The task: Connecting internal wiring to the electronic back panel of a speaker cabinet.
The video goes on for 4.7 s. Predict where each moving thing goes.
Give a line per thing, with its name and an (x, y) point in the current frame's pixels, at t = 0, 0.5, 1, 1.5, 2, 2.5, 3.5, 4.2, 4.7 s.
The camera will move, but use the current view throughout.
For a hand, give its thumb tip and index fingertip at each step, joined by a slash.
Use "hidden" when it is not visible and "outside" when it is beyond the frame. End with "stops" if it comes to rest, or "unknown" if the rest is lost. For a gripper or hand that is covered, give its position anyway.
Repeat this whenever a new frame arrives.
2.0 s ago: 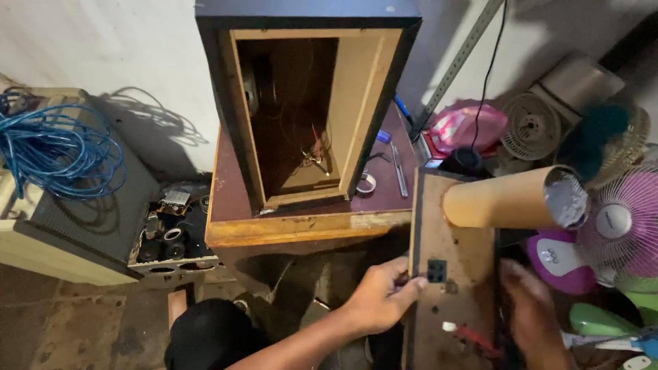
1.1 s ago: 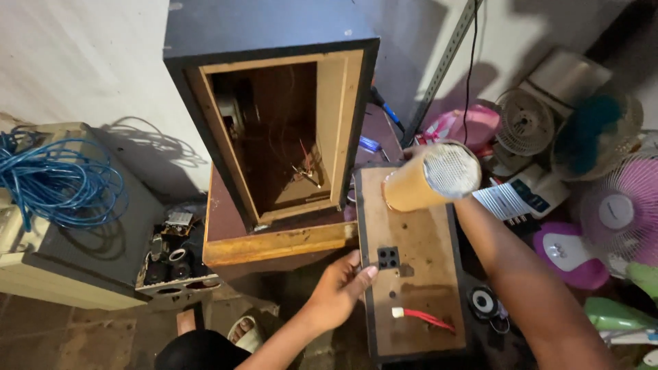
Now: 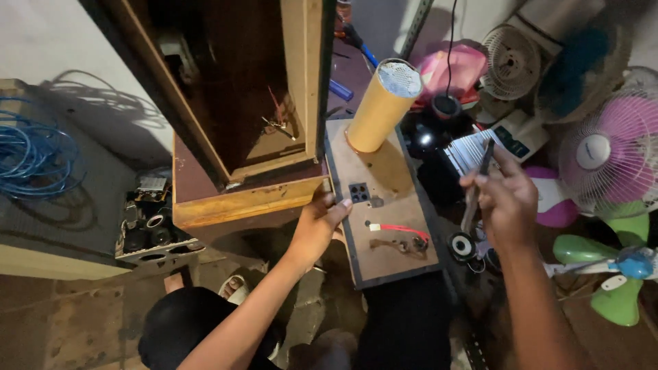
slim metal utility knife: (476, 190) (448, 196) (423, 202) (413, 195) (412, 195) (410, 195) (405, 192) (400, 200) (418, 185)
left hand: (348, 202)/(347, 211) (346, 196)/(336, 194) (347, 197)/(338, 203) (361, 205)/(366, 205) (354, 209)/(355, 210) (354, 206)/(354, 206) (360, 201)/(364, 201) (365, 200)/(369, 199) (346, 202)/(346, 205)
right hand: (477, 178)/(488, 146) (451, 222)/(437, 203) (424, 209)/(412, 200) (418, 197)/(402, 192) (417, 199)/(400, 193) (417, 206)/(400, 193) (395, 190)/(395, 186) (395, 195)/(398, 193) (406, 183)/(402, 180)

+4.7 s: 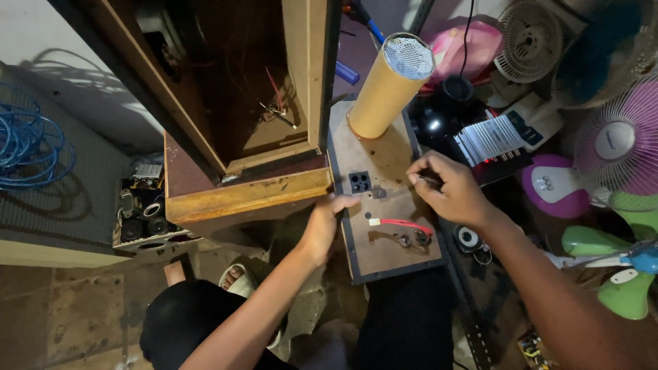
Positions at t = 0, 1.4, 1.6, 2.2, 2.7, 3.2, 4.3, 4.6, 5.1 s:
slim metal utility knife: (429, 181) (395, 263) (395, 262) (393, 272) (395, 270) (398, 271) (392, 241) (393, 236) (390, 241)
left hand: (349, 196)/(349, 198) (383, 233)/(386, 226) (383, 233)/(387, 222) (376, 227)/(386, 221) (380, 227)/(388, 220) (384, 228)/(389, 221) (385, 230)/(388, 229) (384, 226)/(389, 222) (385, 226)/(391, 221)
right hand: (414, 176)/(410, 173) (392, 243)/(380, 237) (391, 243)/(379, 233) (393, 243)/(387, 237) (393, 245)/(387, 236) (396, 244)/(388, 237) (392, 245)/(385, 238) (394, 243)/(387, 234) (392, 250)/(392, 237)

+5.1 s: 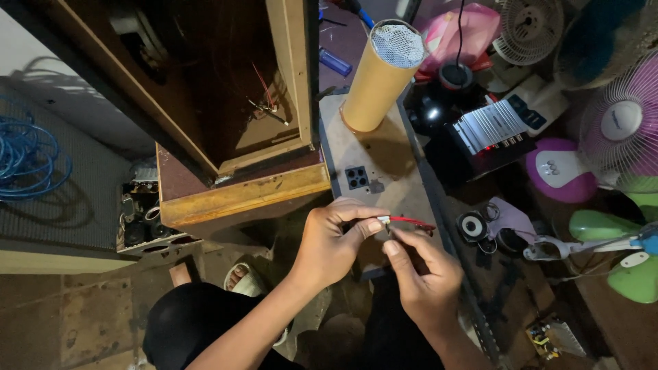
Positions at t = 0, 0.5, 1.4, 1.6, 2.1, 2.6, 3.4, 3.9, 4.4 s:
right hand: (391, 245)/(390, 232) (390, 243)/(384, 240) (394, 241)/(385, 234) (393, 238)/(385, 233) stops

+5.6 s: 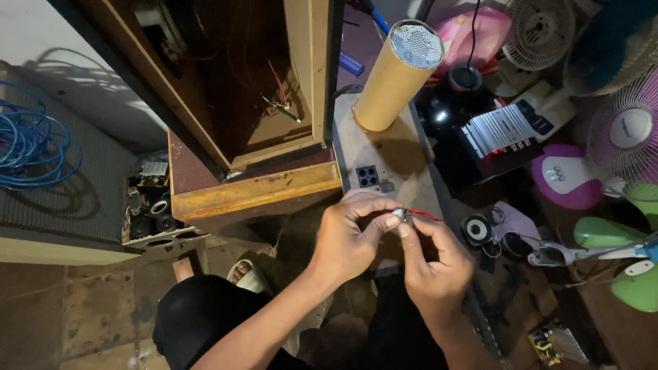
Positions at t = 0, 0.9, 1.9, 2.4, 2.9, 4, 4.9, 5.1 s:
slim metal utility knife: (405, 221) (401, 222) (401, 222) (413, 222) (444, 238) (446, 238) (445, 245) (444, 254)
left hand: (394, 217)/(401, 212) (390, 216)/(398, 210) (392, 216)/(400, 211) (393, 213)/(398, 204) (394, 218)/(404, 208) (383, 220)/(405, 212) (369, 221)/(405, 211) (366, 218)/(400, 207)
right hand: (404, 227)/(408, 222) (398, 231)/(405, 228) (400, 230)/(399, 227) (411, 229)/(412, 222) (412, 224)/(410, 218) (413, 226)/(409, 226) (411, 231)/(404, 231) (411, 247)/(405, 252)

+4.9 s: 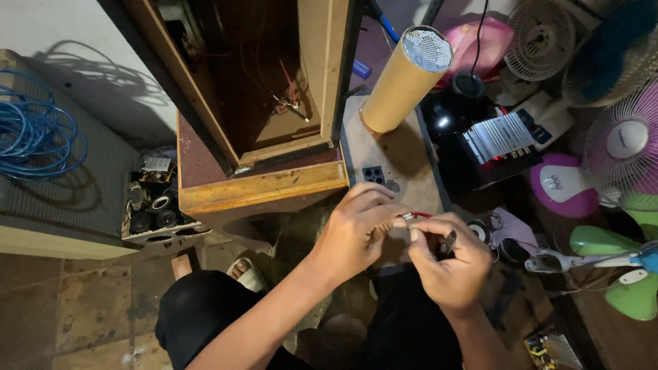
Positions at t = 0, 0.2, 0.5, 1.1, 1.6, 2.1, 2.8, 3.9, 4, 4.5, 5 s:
slim metal utility knife: (448, 244) (447, 253) (452, 248) (445, 225) (434, 219) (429, 219) (434, 213) hidden hidden hidden hidden
left hand: (374, 218)/(411, 209) (371, 216)/(405, 206) (377, 210)/(404, 199) (397, 205)/(407, 190) (404, 210)/(397, 208) (399, 213)/(394, 203) (395, 202)/(392, 199) (397, 202)/(400, 191) (396, 202)/(400, 190) (399, 201)/(401, 190) (396, 196)/(399, 187)
right hand: (416, 229)/(408, 229) (415, 245)/(409, 250) (419, 231)/(416, 226) (412, 207)/(412, 207) (410, 203)/(414, 206) (406, 204)/(411, 206) (406, 204)/(410, 205) (413, 201)/(411, 199) (412, 201)/(412, 200) (410, 199)/(409, 200) (408, 195)/(408, 195)

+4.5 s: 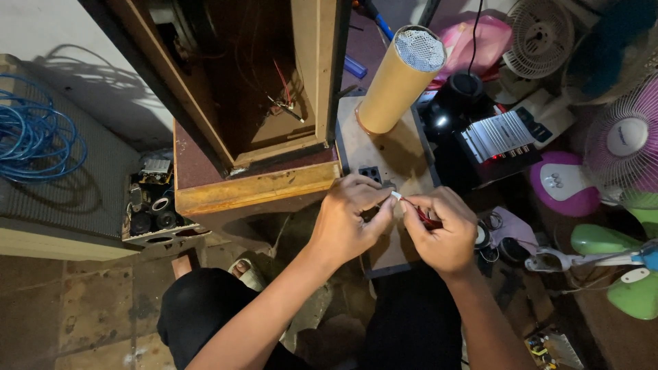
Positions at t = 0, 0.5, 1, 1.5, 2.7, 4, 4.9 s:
left hand: (393, 201)/(396, 189) (391, 195)/(394, 187) (390, 198)/(391, 188) (390, 196)/(396, 189) (386, 197)/(391, 199) (387, 196)/(387, 207) (387, 194)/(387, 207)

